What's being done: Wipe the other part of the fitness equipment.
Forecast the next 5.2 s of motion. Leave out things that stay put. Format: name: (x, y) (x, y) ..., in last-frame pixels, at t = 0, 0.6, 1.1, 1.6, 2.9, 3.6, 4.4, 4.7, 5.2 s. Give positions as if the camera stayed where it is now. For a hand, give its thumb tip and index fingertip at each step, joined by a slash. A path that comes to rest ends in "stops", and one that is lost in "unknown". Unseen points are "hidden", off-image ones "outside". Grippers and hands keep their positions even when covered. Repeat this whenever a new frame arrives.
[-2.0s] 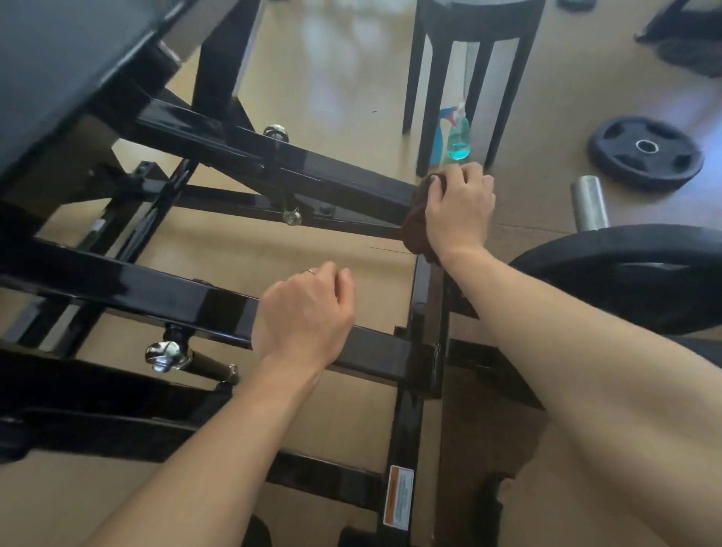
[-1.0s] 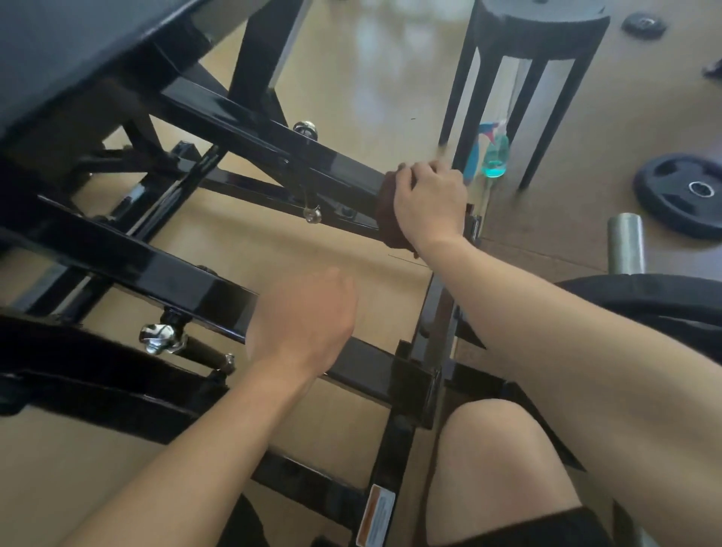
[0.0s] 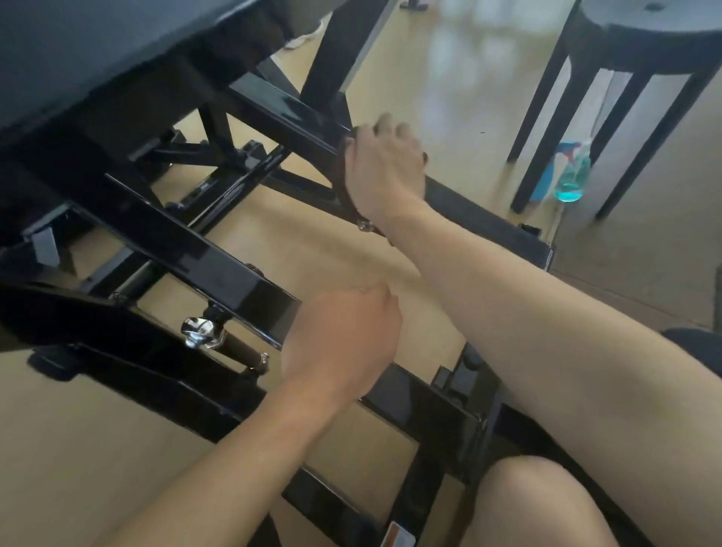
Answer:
brown cleaning cloth: (350, 178) (470, 239) (459, 234) (346, 177) (433, 429) (385, 511) (419, 446) outside (395, 488)
left hand: (387, 292)/(370, 323) (394, 291)/(378, 321) (392, 292)/(374, 326) (390, 297)/(370, 325) (400, 313)/(382, 328) (366, 427)/(358, 404) (348, 537)/(346, 493) stops
right hand: (355, 141)/(367, 142) (488, 199)/(493, 207) (476, 198)/(480, 201) (352, 141)/(363, 139) (458, 379)/(466, 356) (386, 487)/(392, 463) (419, 436)/(426, 428) outside/(365, 546) (394, 496)/(404, 482)

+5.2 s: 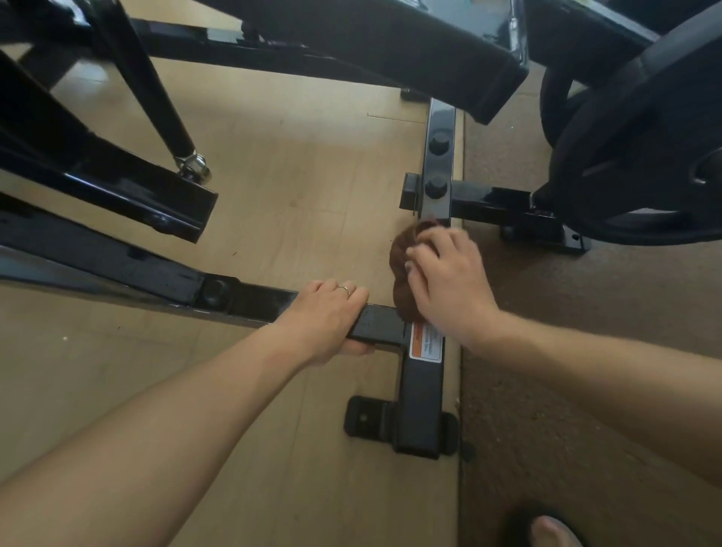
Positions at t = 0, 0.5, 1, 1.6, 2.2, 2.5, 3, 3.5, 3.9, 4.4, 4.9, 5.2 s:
brown cleaning cloth: (408, 268) (396, 316) (385, 413) (381, 361) (400, 313) (388, 313) (365, 325) (280, 313) (320, 321) (370, 329) (296, 315) (290, 314)
left hand: (374, 345)/(358, 306) (349, 341)/(354, 272) (347, 333)/(343, 294) (346, 332)/(345, 287) (412, 330)/(389, 269) (385, 324)/(385, 276) (367, 365)/(366, 297) (257, 342)/(278, 289) (290, 327)/(327, 291) (341, 350)/(384, 298) (277, 328)/(304, 284) (266, 329)/(294, 284)
right hand: (412, 268)/(414, 264) (404, 316)/(403, 306) (387, 406)/(382, 391) (378, 351)/(372, 334) (428, 258)/(413, 246) (417, 276)/(407, 248) (396, 296)/(379, 298) (391, 299)/(378, 298) (395, 298)/(382, 298) (387, 259)/(372, 272) (368, 292)/(361, 317) (376, 299)/(371, 294)

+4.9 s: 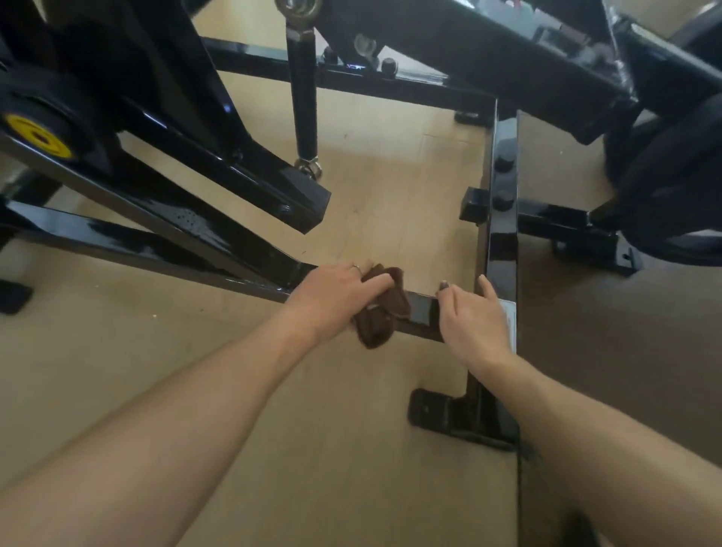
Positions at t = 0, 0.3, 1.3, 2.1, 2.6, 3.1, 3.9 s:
brown cleaning cloth: (379, 305) (373, 304) (291, 270) (182, 213) (272, 274) (274, 274) (280, 251)
left hand: (360, 315)/(389, 277) (351, 316)/(379, 277) (275, 297)/(309, 249) (123, 234)/(189, 193) (256, 308)/(293, 268) (277, 317)/(306, 266) (295, 297)/(313, 253)
right hand: (449, 288)/(437, 311) (454, 295)/(444, 292) (334, 267)/(329, 287) (334, 261)/(333, 286) (334, 263)/(333, 287) (340, 259)/(335, 279) (342, 260)/(337, 272)

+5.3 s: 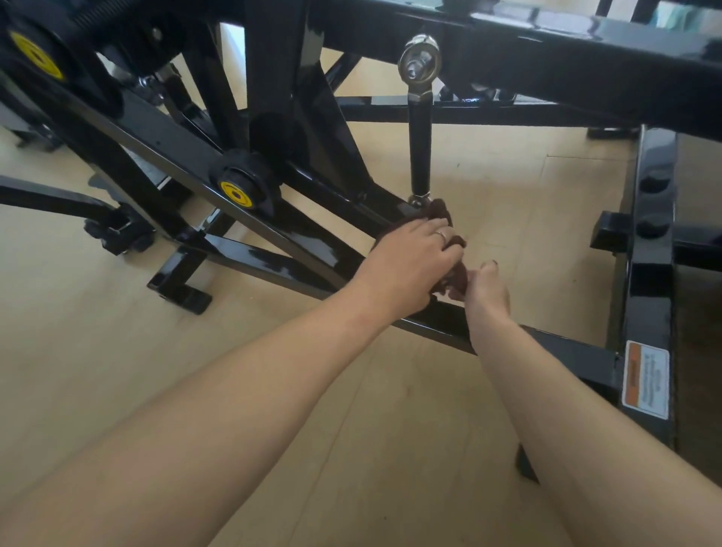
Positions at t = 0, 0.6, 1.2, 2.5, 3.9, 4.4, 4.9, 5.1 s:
brown cleaning cloth: (434, 242) (419, 243) (357, 254) (306, 120) (241, 174) (249, 183) (230, 173) (217, 171)
left hand: (427, 281)/(455, 249) (418, 286)/(450, 254) (351, 280)/(364, 245) (323, 152)/(339, 122) (227, 193)/(225, 148) (228, 211)/(249, 160) (218, 207)/(221, 147) (204, 195)/(212, 146)
right hand: (489, 261)/(446, 275) (457, 300)/(439, 314) (448, 287)/(439, 315) (464, 286)/(447, 314) (317, 239)/(327, 218) (287, 286)/(308, 217) (291, 255)/(304, 206) (288, 256)/(302, 215)

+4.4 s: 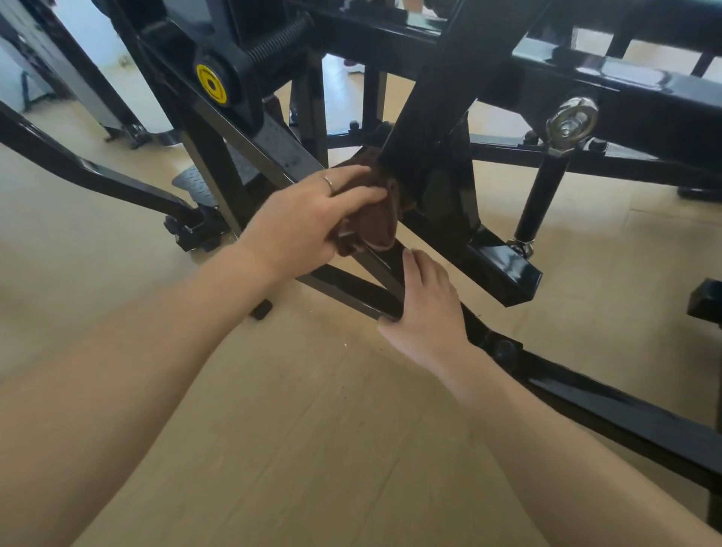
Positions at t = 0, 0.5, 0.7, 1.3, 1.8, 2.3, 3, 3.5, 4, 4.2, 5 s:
brown cleaning cloth: (368, 212) (351, 200) (336, 196) (296, 175) (302, 176) (289, 169) (228, 66) (239, 86) (171, 61) (166, 66) (176, 83)
left hand: (343, 235)/(373, 191) (333, 230)/(347, 175) (320, 217)/(336, 173) (298, 201)/(329, 159) (298, 198)/(324, 151) (292, 192)/(324, 159) (205, 78)/(215, 23) (229, 114)/(258, 71) (140, 52)/(169, 8) (164, 78)/(173, 11) (171, 95)/(180, 21)
right hand: (377, 312)/(406, 247) (381, 282)/(399, 236) (379, 282)/(397, 244) (382, 283)/(395, 251) (390, 285)/(395, 250) (357, 260)/(378, 263) (296, 194)/(304, 132) (301, 203)/(301, 124) stops

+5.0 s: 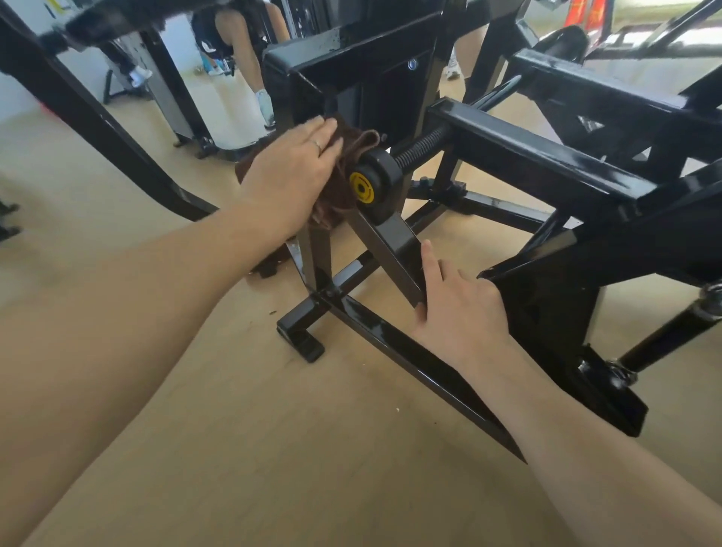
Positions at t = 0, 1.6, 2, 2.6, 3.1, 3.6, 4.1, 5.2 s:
brown cleaning cloth: (319, 173) (438, 377) (434, 376) (377, 332) (377, 334) (387, 344) (394, 347) (290, 297)
left hand: (312, 182)/(338, 124) (452, 402)/(461, 380) (447, 397)/(460, 375) (373, 335)/(389, 321) (373, 337)/(389, 325) (391, 363)/(411, 343) (400, 371)/(420, 351) (282, 297)/(292, 282)

